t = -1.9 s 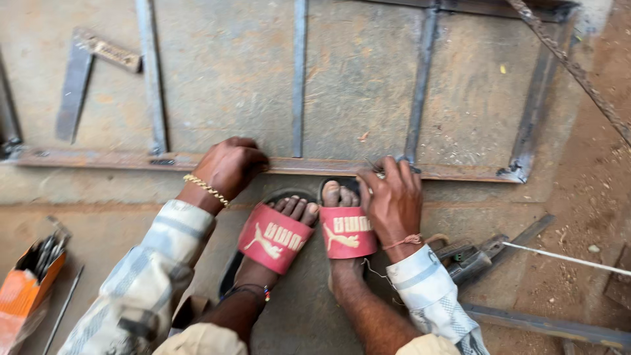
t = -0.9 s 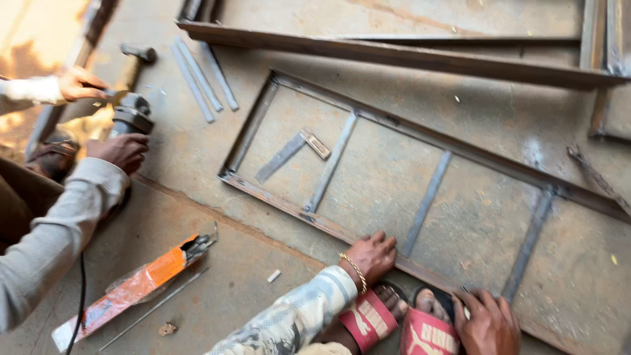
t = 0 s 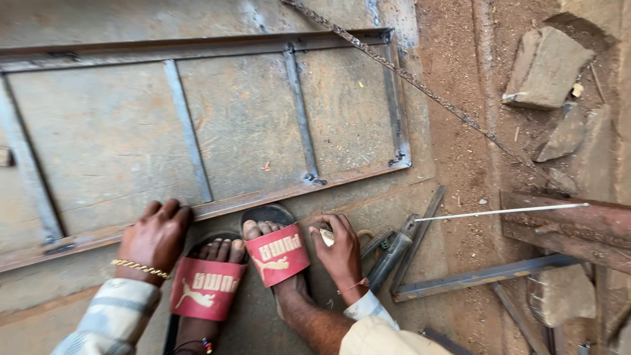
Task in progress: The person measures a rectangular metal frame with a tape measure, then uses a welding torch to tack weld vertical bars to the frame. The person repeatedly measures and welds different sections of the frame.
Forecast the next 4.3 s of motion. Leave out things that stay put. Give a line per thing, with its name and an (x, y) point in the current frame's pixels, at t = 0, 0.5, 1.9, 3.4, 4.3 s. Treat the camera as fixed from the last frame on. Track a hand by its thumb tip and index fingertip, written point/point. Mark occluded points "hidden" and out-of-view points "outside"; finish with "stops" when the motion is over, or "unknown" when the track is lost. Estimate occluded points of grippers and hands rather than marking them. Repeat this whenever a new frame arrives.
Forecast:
small blue and white tape measure: (326, 237) (290, 229) (313, 157) (303, 162) (302, 161)
flat steel bar: (188, 131) (188, 131) (206, 100) (210, 120) (204, 126)
left hand: (177, 226)/(185, 215) (260, 235)/(269, 218) (238, 149)/(216, 137) (224, 146)/(206, 132) (220, 144)/(197, 129)
right hand: (313, 229)/(319, 220) (275, 229)/(276, 195) (297, 165)/(300, 161) (285, 171)/(289, 165) (286, 171)/(290, 165)

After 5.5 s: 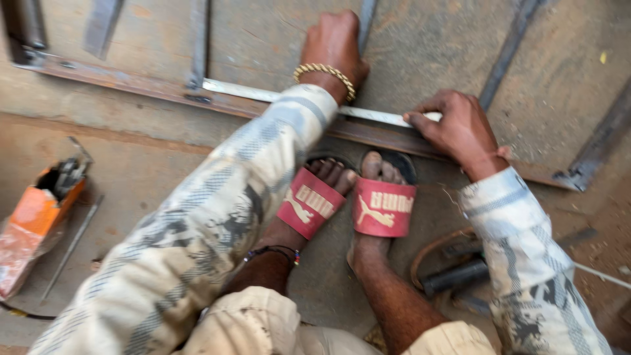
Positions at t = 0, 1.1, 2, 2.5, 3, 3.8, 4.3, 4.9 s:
small blue and white tape measure: (432, 117) (427, 121) (427, 120) (428, 120) (426, 120) (427, 120) (427, 119) (442, 221)
left hand: (359, 58)/(350, 29) (357, 57)/(349, 29) (359, 57)/(349, 30) (358, 57)/(348, 25) (358, 55)/(351, 21) (361, 55)/(354, 16) (359, 55)/(351, 23) (356, 55)/(347, 31)
right hand: (409, 118)/(415, 112) (408, 120)/(412, 115) (407, 121)/(413, 116) (406, 120)/(413, 115) (408, 120)/(413, 115) (408, 120)/(414, 114) (408, 121)/(414, 115) (421, 209)/(431, 205)

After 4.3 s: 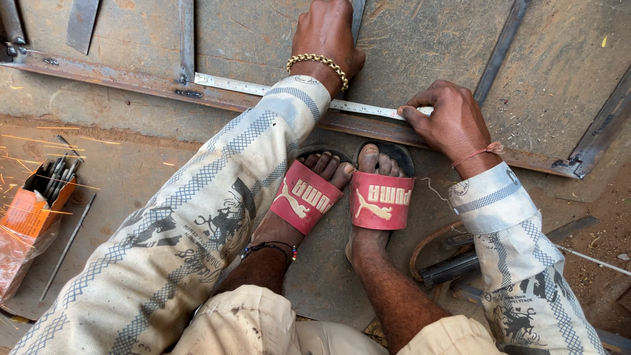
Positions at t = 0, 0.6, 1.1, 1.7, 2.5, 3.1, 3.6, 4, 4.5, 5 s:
small blue and white tape measure: (424, 110) (441, 213) (408, 244) stops
welding electrode holder with rod: (453, 267) (453, 267) (473, 255) (537, 305) (531, 305) (566, 299) (512, 294) (503, 288) stops
flat steel bar: (358, 16) (357, 14) (350, 17) outside outside outside (358, 1) stops
left hand: (354, 45)/(345, 13) (351, 46)/(341, 21) (349, 50)/(334, 28) (343, 52)/(332, 33) (346, 53)/(334, 34) (351, 54)/(339, 33) (351, 50)/(338, 27) stops
right hand: (405, 113)/(411, 107) (420, 202)/(430, 197) (445, 258)/(478, 265) (527, 300)/(524, 269) (577, 284)/(557, 290) (603, 317)/(603, 291) (574, 284)/(556, 285) (561, 276)/(547, 298) (562, 274)/(564, 310) (566, 265)/(555, 299)

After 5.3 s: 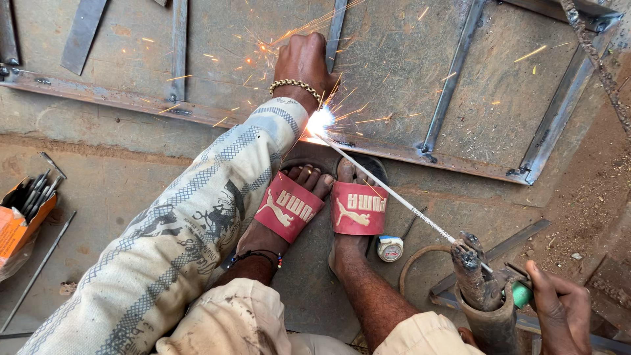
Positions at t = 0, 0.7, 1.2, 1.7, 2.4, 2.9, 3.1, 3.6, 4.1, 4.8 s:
small blue and white tape measure: (389, 248) (389, 248) (389, 248) (389, 248) (389, 248) (389, 248) (390, 245) (392, 238) (414, 39) outside
welding electrode holder with rod: (481, 292) (537, 296) (500, 283) (449, 259) (433, 255) (467, 239) stops
flat steel bar: (334, 35) (335, 34) (329, 39) (320, 51) (330, 44) (333, 34) stops
left hand: (333, 75)/(320, 52) (330, 75)/(316, 55) (324, 31)/(324, 23) (316, 37)/(312, 30) (319, 36)/(321, 31) (315, 52)/(317, 40) (312, 93)/(315, 83) (332, 134)/(336, 122) (396, 117)/(402, 108) (400, 104)/(403, 100)
right hand: (538, 275)/(524, 297) (569, 291)/(553, 293) (491, 286)/(498, 239) (442, 259)/(437, 238) (425, 251)/(429, 264) (371, 264)/(389, 230) (372, 271)/(381, 238) (387, 259)/(402, 222) (414, 133)/(431, 110) (406, 117)/(420, 92)

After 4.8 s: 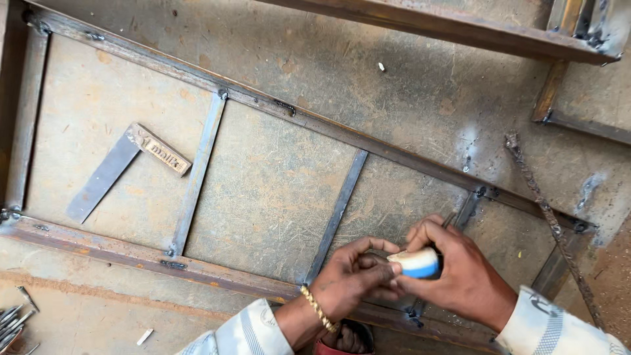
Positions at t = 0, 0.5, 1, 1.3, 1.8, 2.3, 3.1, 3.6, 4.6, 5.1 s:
small blue and white tape measure: (416, 263) (488, 245) (495, 218) (487, 211) (487, 210) (491, 208) (494, 235) (337, 213) (239, 116) (241, 118)
left hand: (392, 265)/(395, 252) (272, 161)/(275, 169) (281, 142)/(288, 146) (277, 144)/(284, 146) (345, 208)/(334, 190) (341, 212)/(340, 189) (353, 226)/(347, 203) (308, 228)/(322, 192) (252, 129)/(252, 123) (253, 129)/(252, 123)
right hand: (396, 276)/(412, 251) (457, 246)/(450, 231) (475, 207)/(475, 200) (469, 204)/(474, 198) (466, 203)/(471, 195) (470, 199)/(474, 192) (460, 220)/(457, 211) (351, 211)/(341, 205) (351, 197)/(345, 195) (331, 192)/(334, 192)

